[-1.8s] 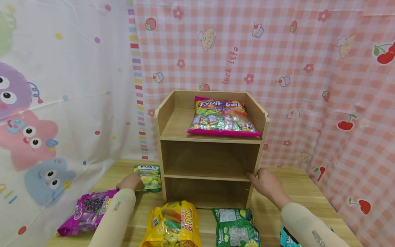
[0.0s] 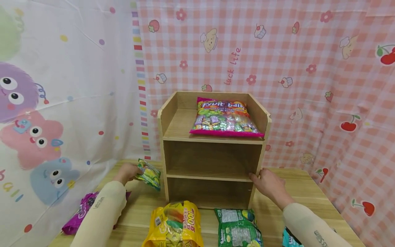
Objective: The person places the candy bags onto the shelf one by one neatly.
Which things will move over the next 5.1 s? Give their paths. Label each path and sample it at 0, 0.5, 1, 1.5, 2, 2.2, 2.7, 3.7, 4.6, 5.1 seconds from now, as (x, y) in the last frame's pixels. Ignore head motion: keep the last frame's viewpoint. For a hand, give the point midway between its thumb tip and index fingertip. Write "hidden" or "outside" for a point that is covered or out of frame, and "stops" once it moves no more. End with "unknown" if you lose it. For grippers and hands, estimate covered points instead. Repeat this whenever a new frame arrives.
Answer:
small green and yellow candy bag: (149, 175) (142, 165) (134, 138) (136, 113) (146, 80) (158, 76) (193, 97) (192, 113) (192, 115) (191, 116)
left hand: (144, 171) (138, 162) (128, 134) (129, 108) (141, 77) (154, 73) (184, 92) (197, 117) (180, 127) (178, 129)

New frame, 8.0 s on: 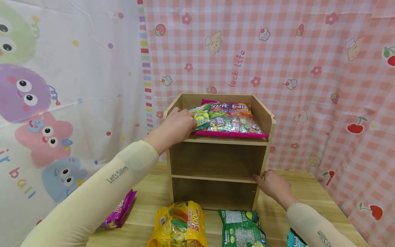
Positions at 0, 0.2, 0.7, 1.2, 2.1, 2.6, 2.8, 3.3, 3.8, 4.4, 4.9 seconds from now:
left hand: (191, 130) (187, 134) (184, 129) (182, 127) (190, 128) (189, 126) (192, 122) (192, 127) (183, 130) (179, 129) (180, 119)

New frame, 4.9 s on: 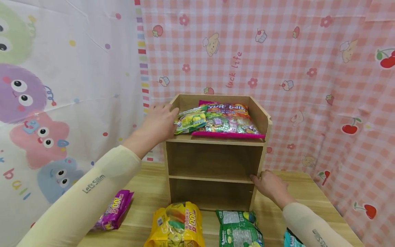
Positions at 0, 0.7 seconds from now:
left hand: (177, 120) (155, 118)

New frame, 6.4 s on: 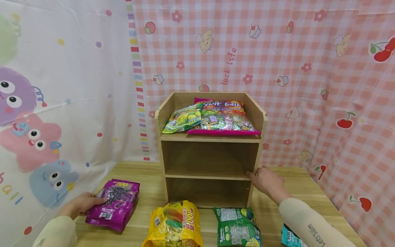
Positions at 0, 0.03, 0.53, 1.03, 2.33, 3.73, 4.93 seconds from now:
purple grape candy bag: (114, 203) (115, 203) (109, 190) hidden (121, 202) (128, 196) (127, 193)
left hand: (107, 198) (108, 197) (106, 180) unknown

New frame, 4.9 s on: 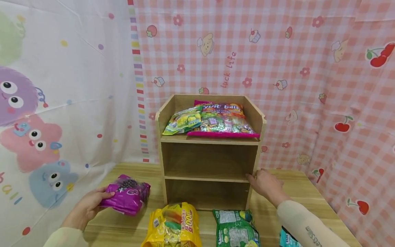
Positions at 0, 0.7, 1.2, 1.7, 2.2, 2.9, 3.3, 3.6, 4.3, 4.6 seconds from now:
purple grape candy bag: (126, 194) (132, 183) (131, 179) (128, 177) (143, 180) (166, 184) (176, 179) (181, 172) (185, 166) (185, 166)
left hand: (116, 187) (119, 178) (118, 175) (111, 175) unknown

